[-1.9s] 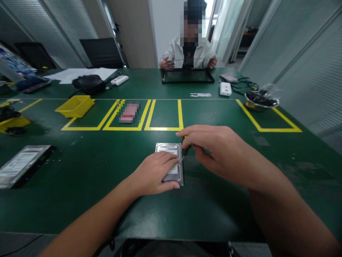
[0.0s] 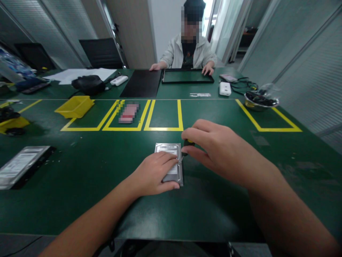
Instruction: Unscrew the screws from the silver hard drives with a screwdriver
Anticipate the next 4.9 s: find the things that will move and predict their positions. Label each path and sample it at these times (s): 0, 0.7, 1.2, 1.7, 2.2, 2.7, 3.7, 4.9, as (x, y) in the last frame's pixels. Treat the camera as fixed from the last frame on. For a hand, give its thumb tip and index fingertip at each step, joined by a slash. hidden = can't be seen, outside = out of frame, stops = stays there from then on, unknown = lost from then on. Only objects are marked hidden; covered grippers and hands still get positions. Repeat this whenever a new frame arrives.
right hand: (187, 148)/(186, 144) (182, 141)/(190, 139) (191, 146)/(188, 148) (193, 147)/(187, 148) (194, 143)/(184, 143) (199, 143)/(184, 147) (194, 142)/(184, 144) (189, 143)/(184, 144)

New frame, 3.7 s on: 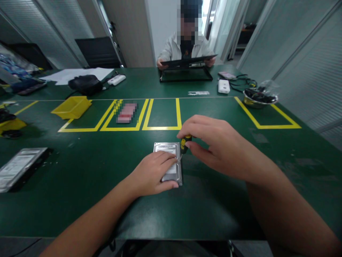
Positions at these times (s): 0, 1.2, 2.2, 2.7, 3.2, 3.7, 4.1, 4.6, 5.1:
right hand: (191, 141)/(181, 143) (187, 142)/(182, 143) (193, 141)/(181, 142) (187, 146)/(184, 140) (189, 143)/(183, 140) (197, 142)/(185, 148) (197, 142)/(187, 150) (198, 142)/(185, 149) (188, 144)/(185, 146)

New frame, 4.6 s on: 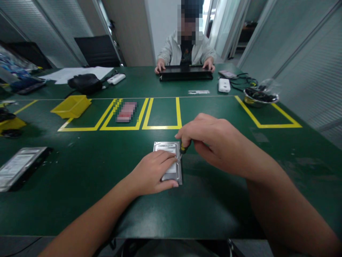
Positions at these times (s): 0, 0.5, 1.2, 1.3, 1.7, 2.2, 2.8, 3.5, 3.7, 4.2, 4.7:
right hand: (198, 141)/(185, 148) (188, 143)/(184, 145) (192, 143)/(178, 142) (193, 143)/(177, 140) (193, 142)/(178, 144) (195, 143)/(180, 146) (191, 142)/(180, 145) (184, 144)/(183, 140) (182, 145)/(186, 139) (175, 142)/(186, 135) (189, 143)/(174, 142)

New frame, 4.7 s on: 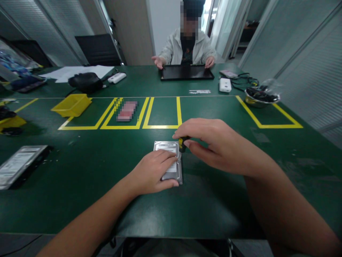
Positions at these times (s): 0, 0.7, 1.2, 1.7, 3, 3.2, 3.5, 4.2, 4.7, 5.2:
right hand: (191, 142)/(175, 141) (196, 141)/(179, 146) (187, 140)/(181, 140) (185, 143)/(178, 142) (194, 140)/(181, 144) (196, 141)/(182, 147) (196, 140)/(183, 147) (182, 143)/(177, 138) (183, 145)/(179, 137) (182, 146)/(179, 135)

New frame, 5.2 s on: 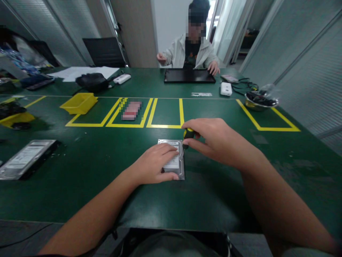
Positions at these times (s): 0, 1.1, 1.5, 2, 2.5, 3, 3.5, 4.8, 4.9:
black and yellow screwdriver: (187, 138) (229, 146) (222, 138) (209, 142) (208, 141) (210, 141) (210, 141) stops
silver hard drive: (170, 158) (169, 159) (170, 159) (175, 158) (179, 157) stops
left hand: (179, 180)/(181, 154) (155, 171)/(160, 133) (156, 171)/(160, 133) (163, 169)/(164, 132) (167, 167)/(168, 132) (170, 163)/(171, 130) (168, 133)/(165, 131) (162, 143)/(163, 143) (162, 143)/(163, 143)
right hand: (187, 140)/(184, 131) (224, 154)/(249, 159) (217, 139)/(230, 139) (209, 146)/(215, 144) (206, 145)/(212, 142) (205, 146)/(212, 144) (206, 146)/(213, 143) (214, 153)/(213, 150) (218, 153)/(217, 151)

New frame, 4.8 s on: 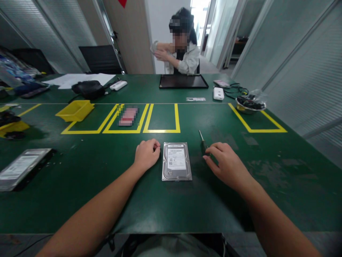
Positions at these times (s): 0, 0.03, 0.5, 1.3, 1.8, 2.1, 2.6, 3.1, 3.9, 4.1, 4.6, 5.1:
small silver screw: (279, 155) (279, 155) (279, 155) (279, 155) (279, 155) (279, 155) (277, 154) (247, 134) (170, 159) (173, 156) (172, 158) hidden
left hand: (157, 148)/(159, 148) (158, 148)/(159, 148) (159, 147)/(160, 148) (159, 147)/(159, 147) (159, 147)/(159, 147) (159, 147)/(159, 148) (158, 147)/(159, 148) (158, 147)/(159, 148) (161, 147)/(163, 146) (172, 159)/(174, 155) (173, 161)/(176, 159) (167, 154)/(171, 151)
right hand: (206, 156)/(206, 154) (210, 156)/(209, 154) (294, 159)/(295, 162) (276, 150)/(281, 154) (279, 152)/(282, 154) (279, 152)/(279, 152) (278, 150)/(279, 153) (249, 134)/(251, 138) (175, 159)/(176, 163) (177, 156)/(177, 160) (175, 159)/(176, 162) (174, 162)/(168, 153)

